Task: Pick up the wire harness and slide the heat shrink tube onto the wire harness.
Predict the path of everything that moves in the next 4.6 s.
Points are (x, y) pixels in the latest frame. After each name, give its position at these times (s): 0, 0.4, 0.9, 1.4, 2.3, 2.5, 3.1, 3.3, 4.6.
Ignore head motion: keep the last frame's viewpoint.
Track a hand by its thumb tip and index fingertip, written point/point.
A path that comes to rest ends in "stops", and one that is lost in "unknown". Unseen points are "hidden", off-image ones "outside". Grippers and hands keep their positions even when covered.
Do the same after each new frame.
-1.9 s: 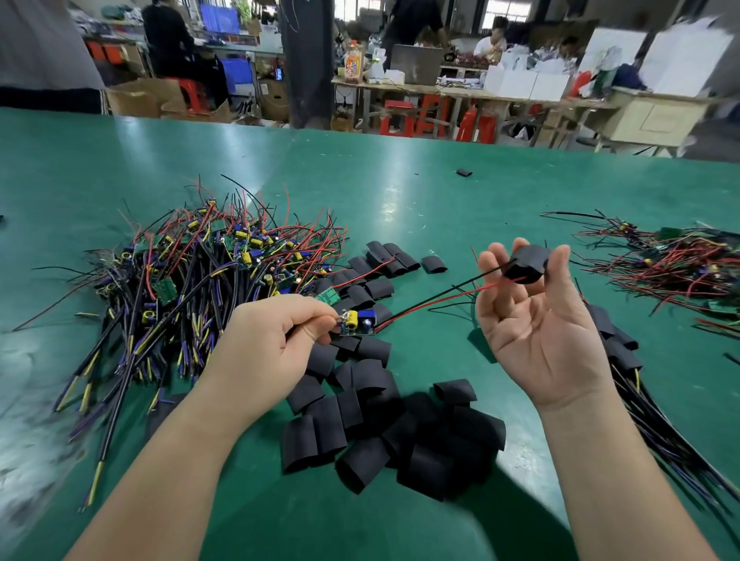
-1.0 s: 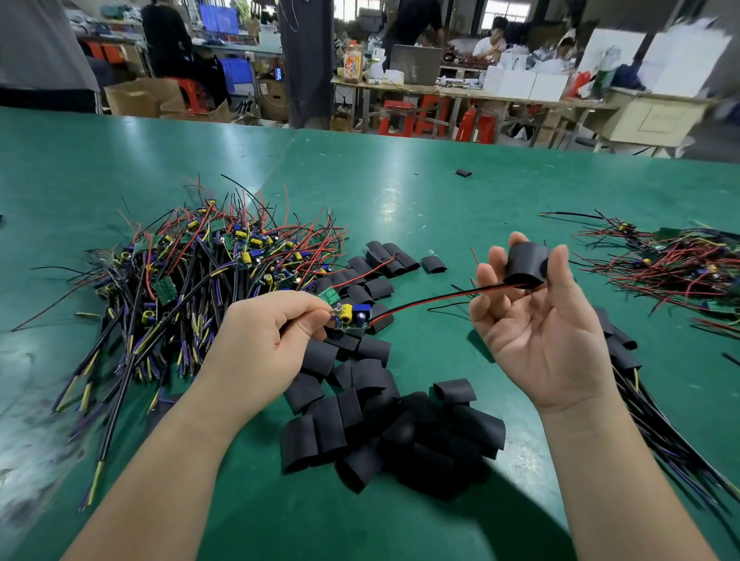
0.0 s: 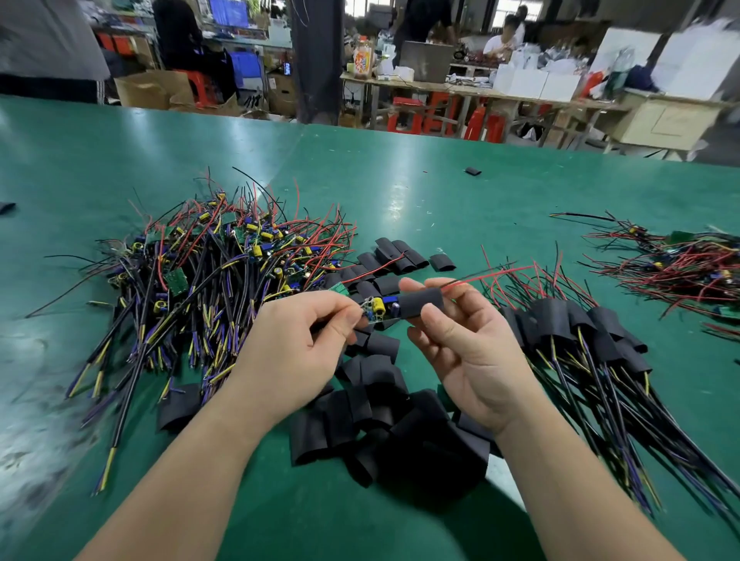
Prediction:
wire harness with small circuit board: (384, 308) (387, 314) (392, 319) (394, 317) (396, 312) (402, 314) (410, 312) (484, 301) hidden
black heat shrink tube: (420, 303) (421, 307) (414, 319) (411, 315) (411, 309) (417, 310) (421, 307) (487, 292) hidden
left hand: (358, 307)/(373, 319) (362, 314)/(370, 322) (370, 323)/(374, 325) (374, 318)/(380, 312) (373, 318)/(381, 313) (378, 318)/(386, 314) (384, 317)/(357, 298) (263, 282)/(246, 262) (322, 292)/(325, 285)
right hand: (426, 313)/(428, 288) (420, 315)/(418, 299) (410, 320)/(397, 310) (419, 309)/(395, 314) (429, 297)/(396, 291) (439, 292)/(412, 277) (422, 310)/(418, 282) (488, 290)/(488, 281) (410, 363)/(395, 322)

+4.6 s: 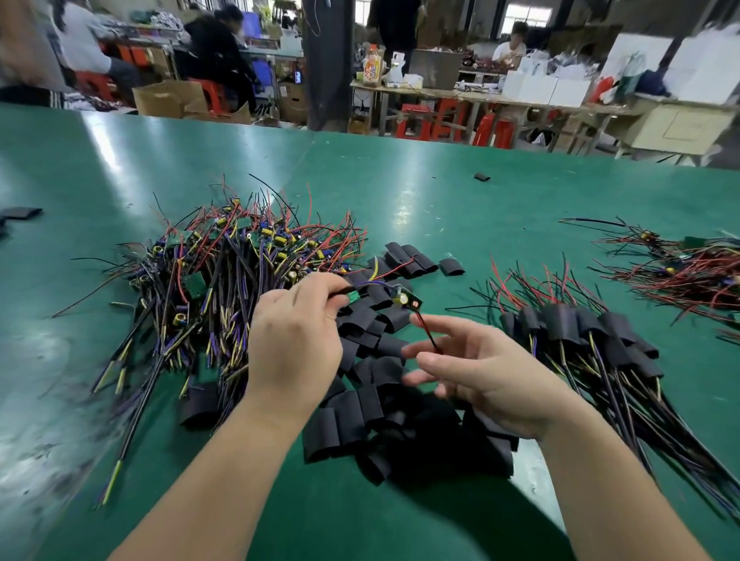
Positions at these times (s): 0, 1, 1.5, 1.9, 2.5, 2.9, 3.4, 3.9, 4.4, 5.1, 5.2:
wire harness with small circuit board: (405, 298) (412, 322) (420, 318) (397, 320) (379, 297) (365, 289) (348, 267) (353, 264) (343, 261) (418, 308) (415, 306)
black heat shrink tube: hidden hidden hidden hidden hidden hidden (416, 382) (531, 273) (525, 275) (467, 292) (464, 294)
left hand: (336, 294)/(338, 287) (380, 330)/(387, 327) (399, 340)/(397, 343) (374, 320)/(384, 322) (351, 300)/(365, 324) (341, 293)/(357, 318) (325, 276)/(348, 301) (331, 274)/(355, 298) (321, 269)/(346, 293) (385, 314)/(396, 328) (382, 310)/(392, 323)
right hand: (422, 363)/(406, 324) (417, 331)/(420, 310) (427, 319)/(431, 309) (432, 333)/(422, 317) (489, 418)/(487, 359) (413, 393)/(423, 360) (408, 395)/(434, 380) (567, 270)/(528, 262) (583, 276)/(523, 256) (482, 293)/(460, 273) (476, 295)/(459, 280)

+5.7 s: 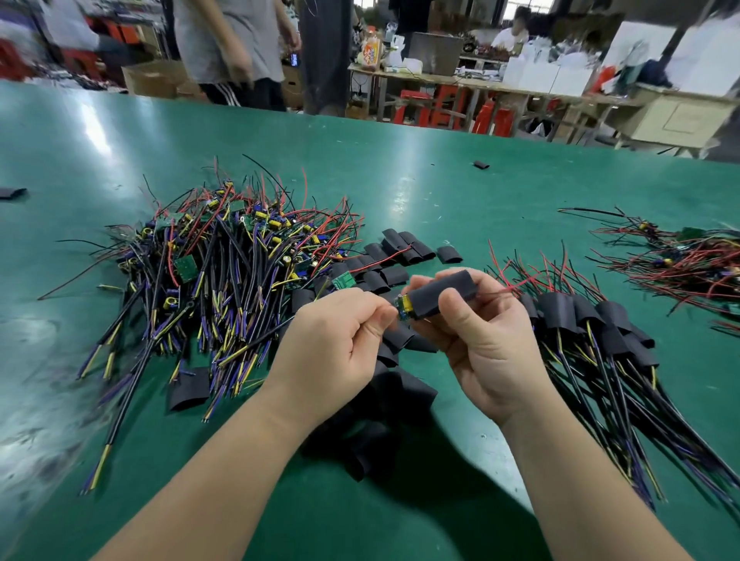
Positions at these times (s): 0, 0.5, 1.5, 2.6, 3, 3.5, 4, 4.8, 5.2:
wire harness with small circuit board: (410, 303) (413, 304) (409, 296) (417, 299) (520, 283) (540, 318) hidden hidden hidden
black heat shrink tube: (442, 294) (433, 299) (424, 296) (430, 296) (522, 268) (539, 311) hidden hidden hidden
wire harness with small circuit board: hidden hidden hidden hidden hidden hidden hidden (404, 241) (428, 308)
left hand: (385, 300)/(386, 315) (392, 297)/(401, 336) (391, 294)/(392, 299) (402, 306)/(404, 309) (270, 277)/(239, 252) (250, 277)/(242, 299) (287, 299)/(256, 317) (366, 259)/(362, 259) (397, 309)/(386, 318)
right hand: (444, 301)/(438, 283) (438, 306)/(427, 285) (441, 281)/(420, 288) (421, 299)/(416, 262) (513, 270)/(524, 262) (549, 311)/(544, 295) (467, 311)/(459, 311) (418, 312)/(415, 305) (431, 310)/(418, 286)

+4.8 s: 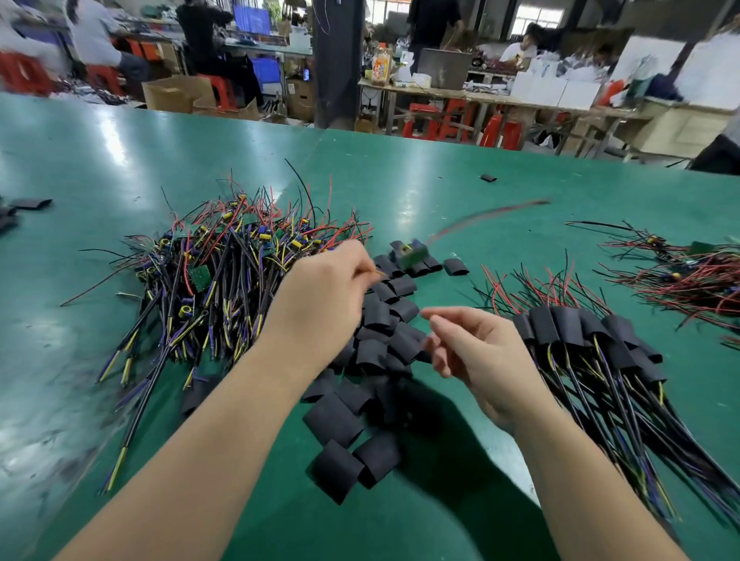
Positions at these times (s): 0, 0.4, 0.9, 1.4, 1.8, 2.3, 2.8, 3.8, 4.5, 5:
wire harness with small circuit board: (410, 254) (434, 320) (417, 326) (358, 294) (356, 298) (347, 301) (361, 312) (403, 317) stops
black heat shrink tube: (430, 350) (430, 350) (430, 350) (430, 350) (434, 358) (447, 355) (528, 273) (439, 297) (433, 304) (417, 313)
left hand: (374, 272)/(370, 272) (403, 320)/(392, 330) (393, 309)/(402, 345) (339, 298)/(348, 320) (336, 301)/(344, 327) (331, 302)/(340, 324) (338, 320)/(353, 335) (381, 322)/(396, 342) (376, 312)/(392, 332) (382, 316)/(396, 303)
right hand: (423, 324)/(420, 317) (436, 322)/(423, 299) (406, 344)/(409, 313) (448, 328)/(443, 321) (416, 370)/(430, 352) (436, 361)/(434, 328) (550, 270)/(533, 269) (445, 304)/(442, 278) (439, 317)/(437, 290) (423, 321)/(422, 305)

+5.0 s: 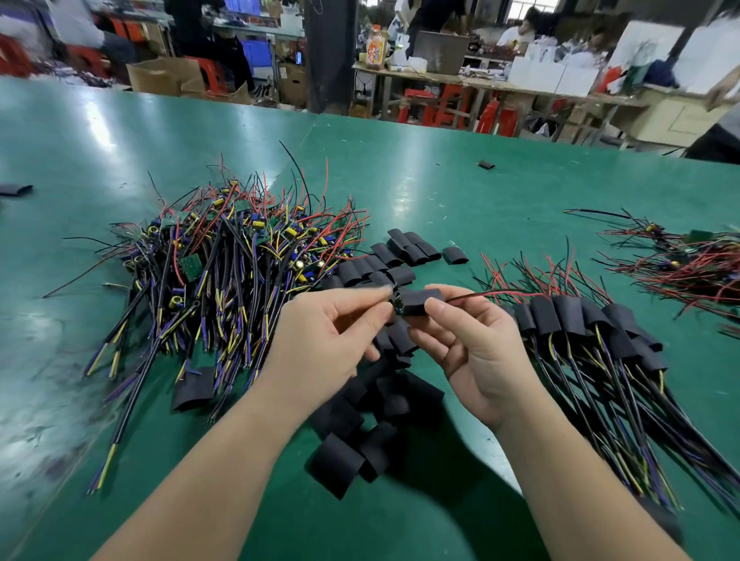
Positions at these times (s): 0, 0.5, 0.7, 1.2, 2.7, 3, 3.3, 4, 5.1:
wire harness with small circuit board: (402, 302) (410, 297) (415, 296) (412, 297) (519, 285) (553, 303) (552, 316) (557, 310) (557, 310)
black heat shrink tube: (421, 302) (430, 298) (434, 297) (435, 299) (513, 270) (552, 292) (552, 309) (556, 302) (556, 302)
wire harness with small circuit board: hidden hidden hidden hidden hidden hidden hidden (416, 250) (423, 308)
left hand: (383, 305)/(398, 292) (386, 303)/(398, 288) (384, 303)/(403, 283) (382, 304)/(400, 277) (279, 271)/(273, 254) (281, 280)/(258, 267) (263, 267)/(263, 290) (370, 328)/(376, 329) (392, 305)/(399, 310)
right hand: (427, 310)/(425, 294) (440, 301)/(432, 290) (443, 298)/(430, 287) (429, 301)/(435, 278) (516, 277)/(526, 267) (555, 297)/(555, 292) (556, 311)/(548, 298) (443, 305)/(427, 280) (435, 312)/(435, 298)

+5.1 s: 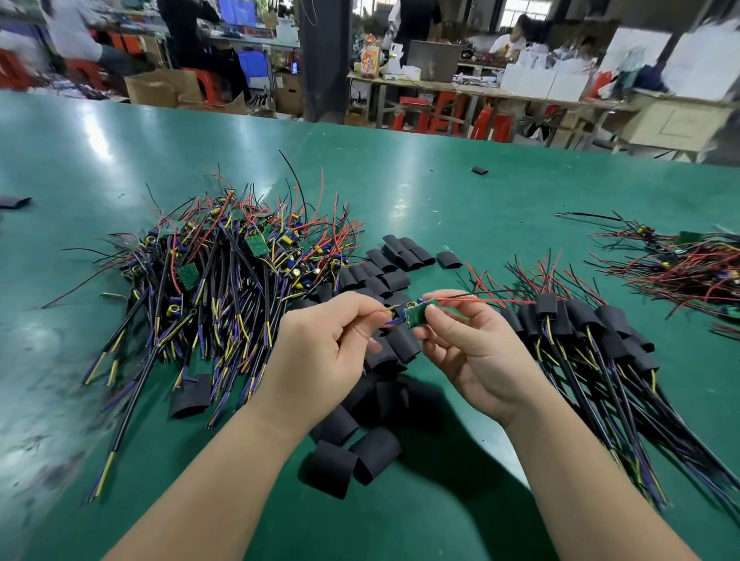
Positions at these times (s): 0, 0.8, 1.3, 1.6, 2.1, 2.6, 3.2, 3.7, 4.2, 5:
wire harness with small circuit board: (414, 312) (361, 295) (368, 299) (381, 320) (382, 310) (393, 312) (392, 328) (401, 305) (395, 307) (408, 322)
black heat shrink tube: hidden (400, 334) (472, 300) (524, 276) (482, 280) (429, 301) (413, 316) (418, 304) (416, 306) (419, 316)
left hand: (383, 310)/(391, 315) (346, 306)/(351, 316) (349, 311)/(356, 319) (360, 333)/(369, 343) (363, 325)/(371, 332) (372, 330)/(383, 329) (381, 338)/(386, 337) (377, 305)/(389, 298) (372, 302)/(378, 299) (388, 316)/(396, 310)
right hand: (426, 316)/(426, 303) (390, 349)/(404, 331) (468, 297)/(467, 292) (536, 268)/(509, 268) (493, 280)/(478, 266) (427, 313)/(421, 282) (413, 332)/(404, 291) (425, 300)/(408, 299) (421, 304)/(410, 298) (422, 303)/(405, 290)

